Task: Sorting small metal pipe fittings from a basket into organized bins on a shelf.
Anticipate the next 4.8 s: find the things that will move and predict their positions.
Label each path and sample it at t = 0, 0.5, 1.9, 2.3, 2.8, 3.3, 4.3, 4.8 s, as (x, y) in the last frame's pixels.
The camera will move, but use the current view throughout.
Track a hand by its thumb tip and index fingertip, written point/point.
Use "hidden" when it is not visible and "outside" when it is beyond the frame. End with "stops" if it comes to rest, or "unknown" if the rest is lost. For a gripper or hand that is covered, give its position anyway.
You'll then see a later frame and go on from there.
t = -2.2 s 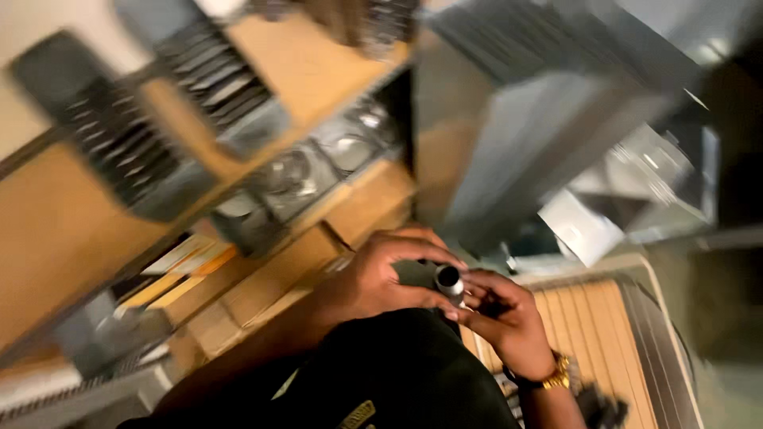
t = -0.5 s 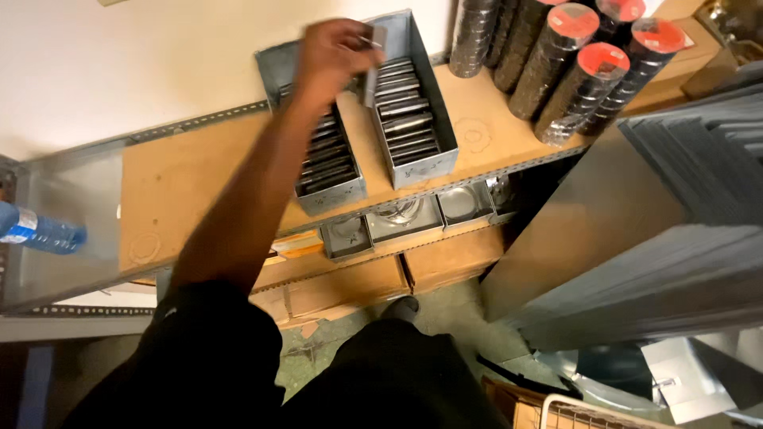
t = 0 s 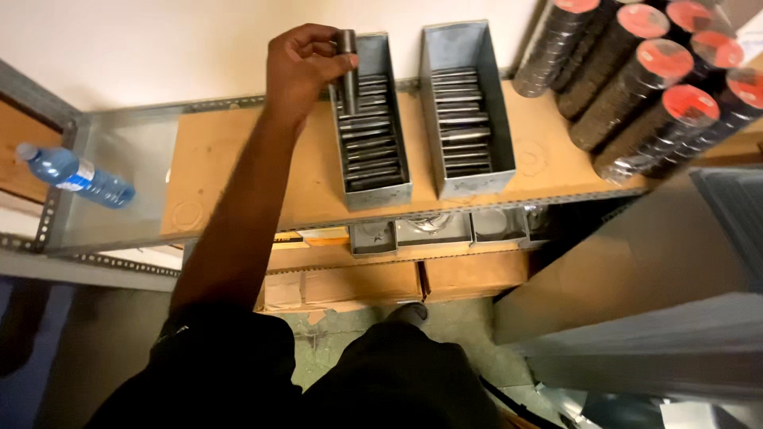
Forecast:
black threaded pipe fitting: (348, 72) (490, 270) (563, 290) (557, 286) (553, 287) (553, 294) (440, 219) (387, 130)
left hand: (356, 60)/(342, 37) (497, 299)/(504, 259) (357, 122)/(356, 124) (354, 127)/(352, 130) (376, 169)/(392, 169) (379, 173)/(402, 171) (418, 212)/(434, 192) (380, 141)/(386, 128)

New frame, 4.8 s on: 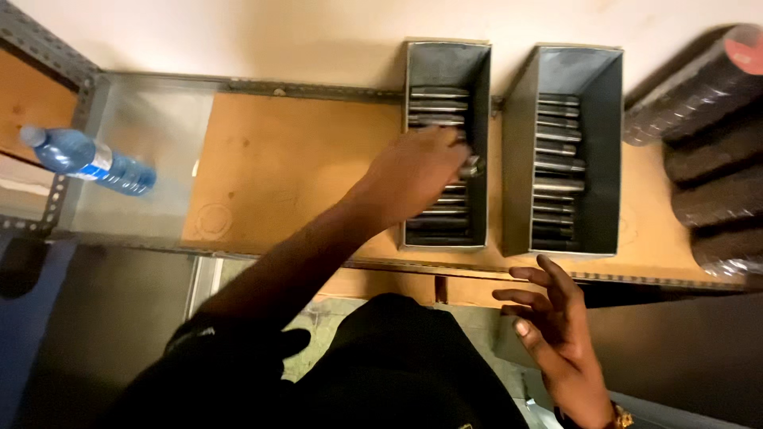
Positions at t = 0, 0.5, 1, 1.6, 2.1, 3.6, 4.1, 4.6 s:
black threaded pipe fitting: (463, 166) (444, 177) hidden hidden hidden hidden hidden hidden
thin dark pipe fitting: hidden hidden hidden hidden hidden (558, 192) (575, 204) (576, 212)
left hand: (451, 177)/(461, 162) (432, 184)/(443, 161) (477, 178)/(471, 176) outside outside (541, 182)/(541, 169) (562, 190)/(555, 183) outside
right hand: (523, 320)/(541, 259) (573, 375)/(589, 331) outside outside outside unknown

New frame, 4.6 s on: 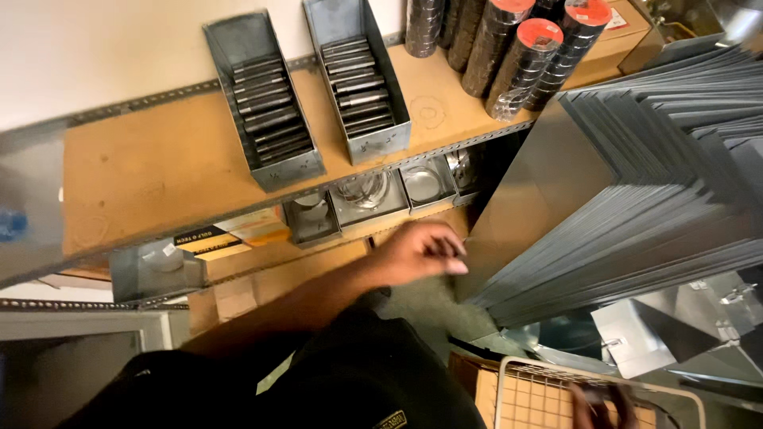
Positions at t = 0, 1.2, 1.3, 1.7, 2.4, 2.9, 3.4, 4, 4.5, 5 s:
black threaded pipe fitting: (595, 403) (454, 240) (457, 236) (443, 210) (426, 197) (422, 200) (419, 201) (424, 195) (417, 188) (412, 189)
black threaded pipe fitting: hidden hidden hidden (384, 100) (271, 96) (297, 154) (298, 155) hidden hidden hidden
left hand: (459, 269)/(462, 253) (363, 87)/(394, 89) (366, 90)/(397, 91) (381, 115)/(394, 96) (286, 111)/(287, 74) (301, 153)/(302, 134) (290, 139)/(303, 146) (283, 140)/(293, 117) (243, 93)/(239, 73) (289, 145)/(301, 151)
right hand: (553, 378)/(595, 362) (441, 271)/(455, 244) (442, 267)/(458, 239) (431, 241)/(444, 214) (415, 227)/(425, 199) (413, 231)/(422, 201) (411, 232)/(420, 200) (413, 226)/(424, 196) (409, 219)/(416, 189) (405, 219)/(410, 189)

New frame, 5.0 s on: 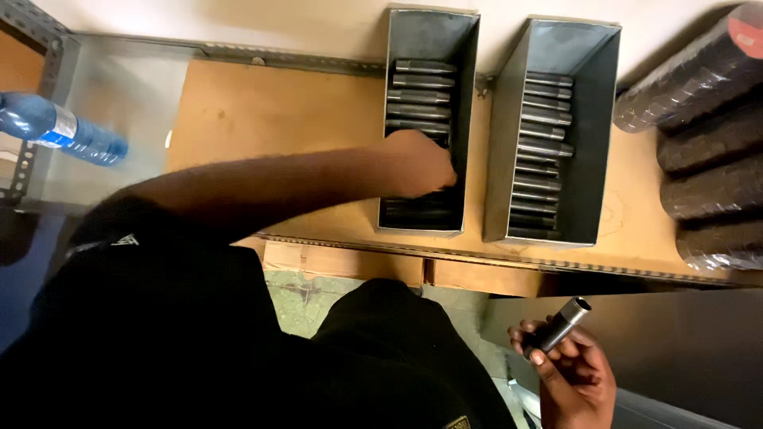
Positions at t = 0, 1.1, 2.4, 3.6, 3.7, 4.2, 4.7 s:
black threaded pipe fitting: (558, 327) (548, 322) (573, 370) (578, 357) (576, 354) (597, 347) (513, 312)
thin dark pipe fitting: hidden (439, 199) (560, 193) (543, 211) stops
black threaded pipe fitting: hidden hidden hidden hidden hidden (545, 136) (506, 265)
left hand: (419, 175)/(429, 186) (443, 219)/(467, 184) (549, 202)/(569, 185) (553, 154)/(555, 150) (552, 157)/(557, 158) (545, 129)/(547, 108) (485, 218)/(482, 209)
right hand: (532, 360)/(554, 324) (521, 346)/(541, 321) (539, 385)/(569, 369) (544, 376)/(577, 370) (543, 373)/(581, 359) (575, 360)/(576, 335) (507, 334)/(491, 311)

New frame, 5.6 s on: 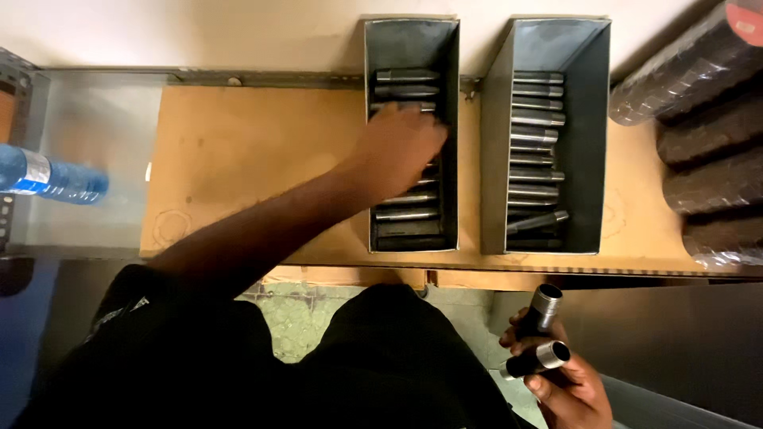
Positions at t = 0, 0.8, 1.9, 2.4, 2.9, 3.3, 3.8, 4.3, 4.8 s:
black threaded pipe fitting: (535, 360) (522, 362) (527, 308) (443, 237) hidden hidden hidden hidden hidden
black threaded pipe fitting: (539, 315) (518, 309) hidden hidden hidden hidden hidden hidden hidden
black threaded pipe fitting: hidden hidden hidden hidden hidden hidden (529, 133) (500, 179) (439, 185)
left hand: (421, 155)/(426, 151) (485, 308)/(508, 283) (448, 222)/(436, 213) (458, 261)/(466, 233) (422, 189)/(411, 200) (429, 181)/(423, 176) (443, 179)/(428, 167) (478, 222)/(478, 159) (430, 206)/(433, 182)
right hand: (529, 380)/(515, 358) (521, 377)/(501, 358) (511, 330)/(516, 297) (447, 260)/(454, 245) (560, 157)/(558, 143) (531, 136)/(526, 134) (523, 136)/(541, 126) (541, 197)/(558, 178) (595, 122)/(586, 104)

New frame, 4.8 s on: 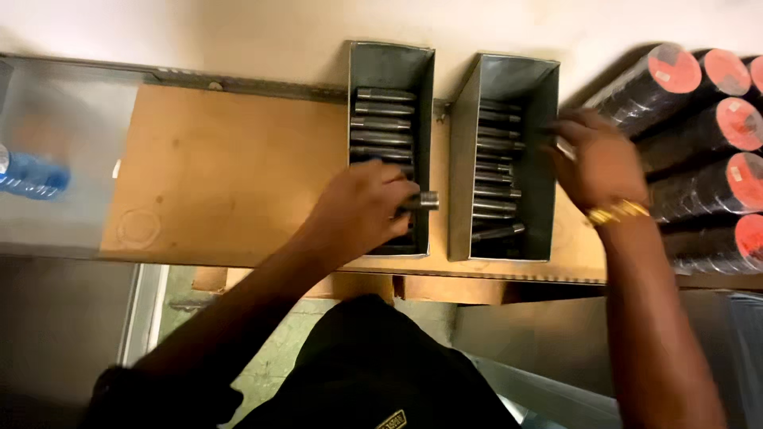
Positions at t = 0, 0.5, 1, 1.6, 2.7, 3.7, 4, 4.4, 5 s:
black threaded pipe fitting: (412, 200) (396, 201) hidden hidden hidden hidden hidden hidden hidden
black threaded pipe fitting: hidden hidden (531, 130) (398, 210) hidden hidden hidden hidden hidden
black threaded pipe fitting: hidden hidden hidden hidden hidden (464, 182) (506, 189) (410, 188) (396, 171)
left hand: (404, 219)/(407, 198) (381, 220)/(380, 205) (388, 171)/(375, 154) (368, 228)/(379, 225) (377, 168)/(408, 175) (466, 207)/(489, 165) (495, 214)/(532, 168) (398, 199)/(417, 181) (385, 177)/(397, 168)
right hand: (547, 153)/(539, 137) (504, 139)/(499, 134) (539, 154)/(555, 137) (404, 237)/(404, 204) (530, 425)/(539, 412) (541, 420)/(542, 407) outside/(561, 422) (547, 418)/(551, 407) (539, 408)/(547, 394)

